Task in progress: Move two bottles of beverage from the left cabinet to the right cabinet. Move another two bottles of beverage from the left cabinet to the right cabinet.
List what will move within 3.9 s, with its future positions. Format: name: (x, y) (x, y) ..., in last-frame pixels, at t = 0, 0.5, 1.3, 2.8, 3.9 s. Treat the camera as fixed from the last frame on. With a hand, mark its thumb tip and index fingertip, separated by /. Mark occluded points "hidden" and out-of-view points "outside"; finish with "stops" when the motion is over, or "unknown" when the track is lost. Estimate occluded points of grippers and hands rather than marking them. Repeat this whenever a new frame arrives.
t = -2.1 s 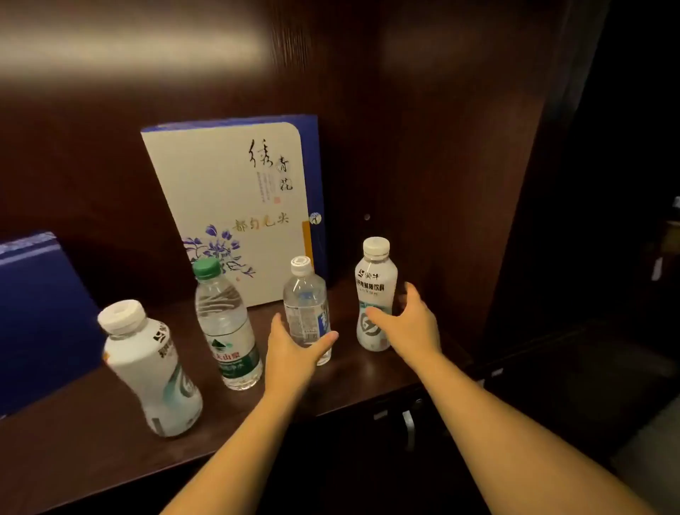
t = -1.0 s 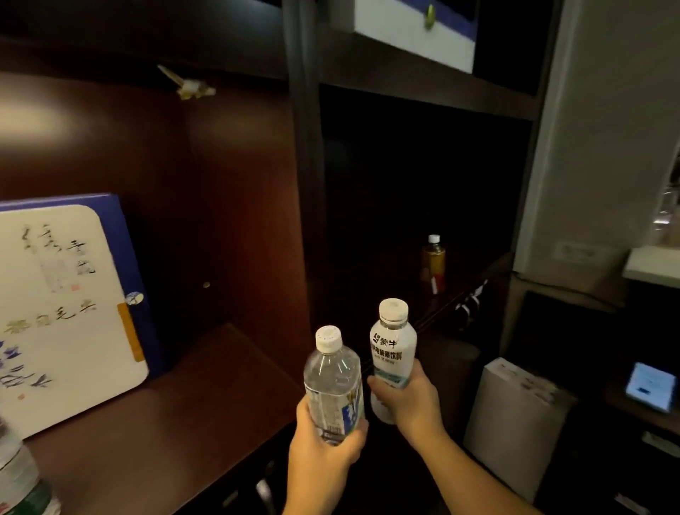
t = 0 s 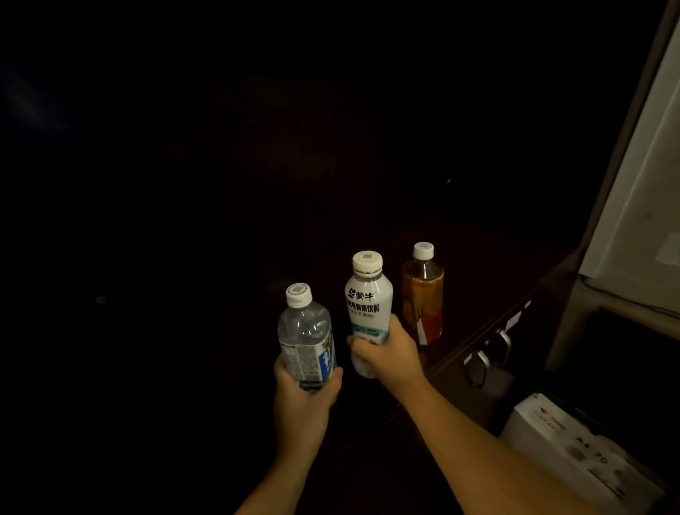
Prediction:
green-capped water bottle: outside outside outside outside (250, 371)
left hand: (339, 374)/(295, 348) (324, 403)/(264, 370) unknown
right hand: (349, 343)/(365, 324) (355, 368)/(384, 335) unknown

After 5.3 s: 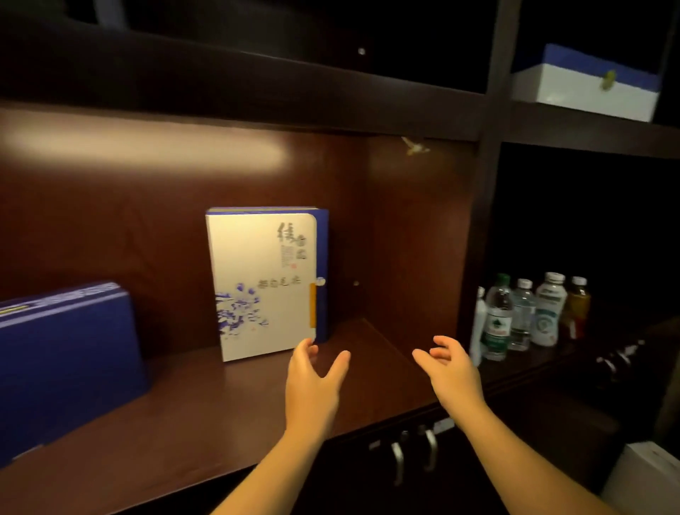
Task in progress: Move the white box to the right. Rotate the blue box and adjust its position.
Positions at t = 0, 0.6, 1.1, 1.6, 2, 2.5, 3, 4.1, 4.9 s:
white floral tea box: (269, 281) (269, 281) (266, 276) (291, 283) (312, 304) (314, 305) (319, 304) (322, 314) (322, 314)
blue gift box: (64, 366) (64, 366) (64, 366) (64, 366) (64, 366) (64, 366) (64, 366) (64, 366) (7, 424)
left hand: (345, 352)/(313, 335) (246, 331)/(208, 323) (255, 329)/(234, 320) (273, 352)/(251, 337) (293, 384)/(266, 363) (298, 386)/(268, 369) (294, 392)/(266, 372) outside outside
right hand: (415, 349)/(430, 337) (319, 324)/(340, 310) (304, 326)/(309, 310) (331, 343)/(336, 327) (359, 375)/(365, 354) (361, 377)/(368, 357) (361, 377)/(369, 354) (129, 399)/(178, 373) (87, 369)/(108, 346)

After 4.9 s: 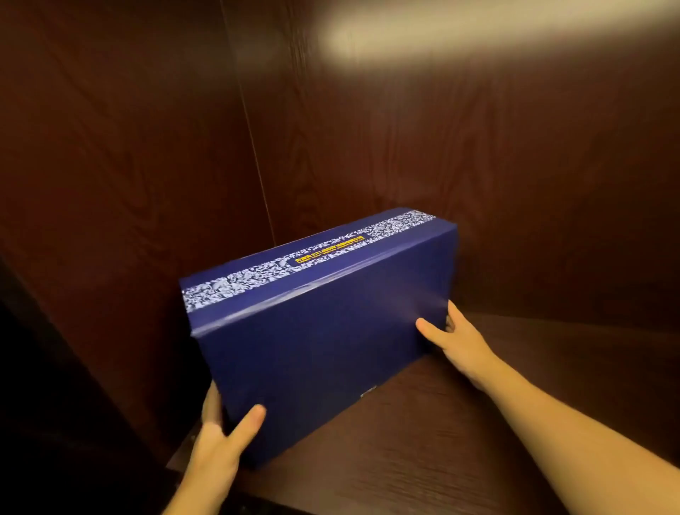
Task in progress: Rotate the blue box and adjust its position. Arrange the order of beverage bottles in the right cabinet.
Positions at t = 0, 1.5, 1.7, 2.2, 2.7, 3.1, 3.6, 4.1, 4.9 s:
blue gift box: (329, 334) (383, 328) (381, 325) (416, 340) (396, 342) (362, 325) (362, 325) hidden hidden
left hand: (258, 409)/(234, 367) (306, 344)/(271, 334) (300, 324)/(282, 298) (320, 387)/(282, 358) (311, 418)/(266, 388) (405, 441)/(322, 405) unknown
right hand: (415, 320)/(427, 294) (520, 391)/(519, 348) (466, 431)/(496, 350) (567, 463)/(569, 406) (594, 503)/(588, 403) outside unknown

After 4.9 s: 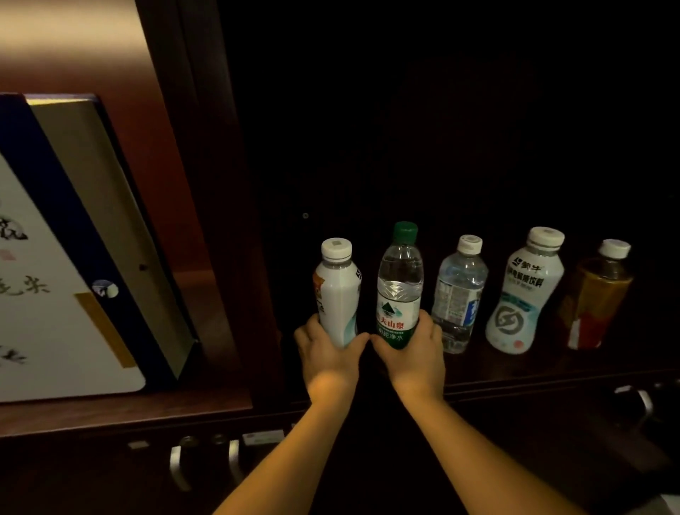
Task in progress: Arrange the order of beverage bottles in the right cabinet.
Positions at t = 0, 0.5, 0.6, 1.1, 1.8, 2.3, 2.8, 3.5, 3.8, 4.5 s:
left hand: (368, 334)/(316, 314) (355, 344)/(312, 318) (355, 344)/(312, 318) (358, 345)/(308, 318) (492, 333)/(430, 303) (475, 333)/(434, 306) (465, 338)/(434, 307) stops
right hand: (372, 337)/(412, 309) (372, 343)/(395, 312) (373, 343)/(396, 313) (374, 341)/(398, 311) (515, 318)/(549, 313) (500, 333)/(516, 308) (500, 335)/(513, 309) (558, 320)/(607, 315) (581, 322)/(593, 302) (562, 328)/(583, 302)

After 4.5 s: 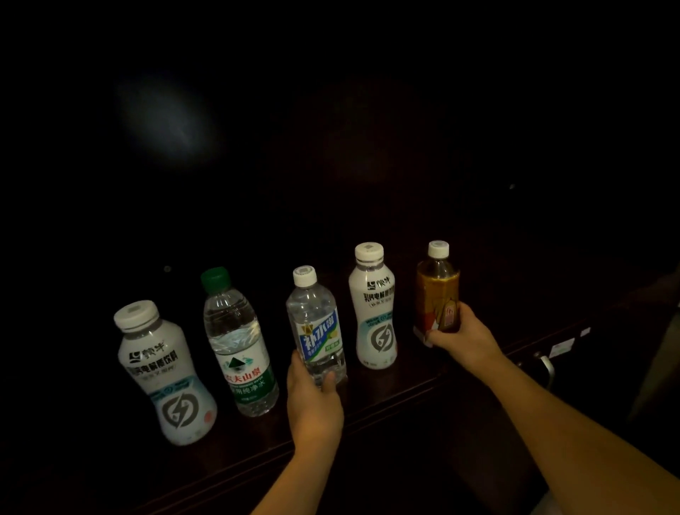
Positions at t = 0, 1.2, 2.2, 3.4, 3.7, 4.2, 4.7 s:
white drink bottle: (374, 307) (374, 307) (375, 307) (329, 320) stops
clear bottle with blue label: (317, 327) (304, 330) (286, 337) stops
white drink bottle: (166, 374) (180, 369) (190, 367) stops
amber tea bottle: (438, 294) (434, 298) (434, 298) (437, 297) (411, 303) (370, 316) (353, 322)
left hand: (329, 372)/(301, 345) (218, 410)/(182, 394) (227, 408)/(193, 397) (227, 408)/(193, 396) (228, 407)/(193, 396) (226, 409)/(193, 397) (185, 423)/(129, 407)
right hand: (423, 337)/(439, 306) (288, 382)/(305, 346) (361, 355)/(376, 330) (423, 338)/(446, 307) (395, 346)/(413, 319) (354, 360)/(378, 324) (347, 352)/(379, 326)

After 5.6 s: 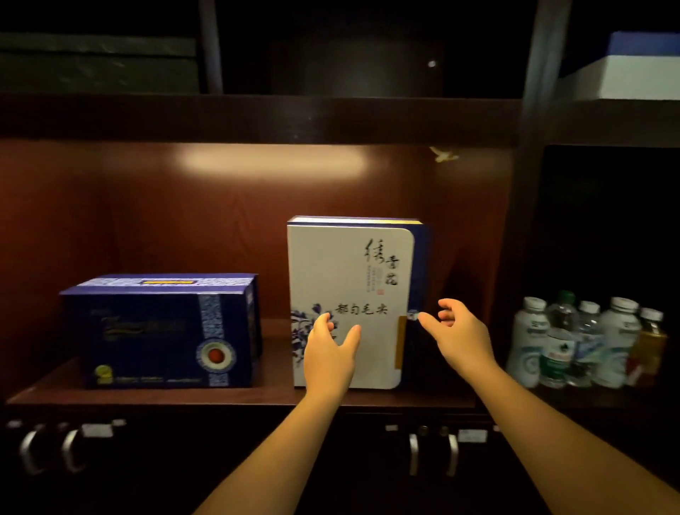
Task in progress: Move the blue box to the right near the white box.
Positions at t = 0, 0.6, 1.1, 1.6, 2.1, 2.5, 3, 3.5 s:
blue gift box: (165, 332) (165, 332) (167, 331) (162, 327) (196, 328) (202, 327) stops
left hand: (356, 323)/(326, 310) (154, 350)/(127, 349) (112, 348)/(70, 343) (120, 349)/(82, 342) (152, 346)/(123, 340) (161, 345)/(130, 341) (163, 347)/(132, 341) (165, 349)/(133, 342)
right hand: (422, 312)/(439, 300) (243, 344)/(265, 333) (225, 340)/(250, 333) (236, 338)/(249, 338) (269, 338)/(285, 343) (281, 338)/(295, 346) (282, 339)/(300, 342) (286, 339)/(301, 342)

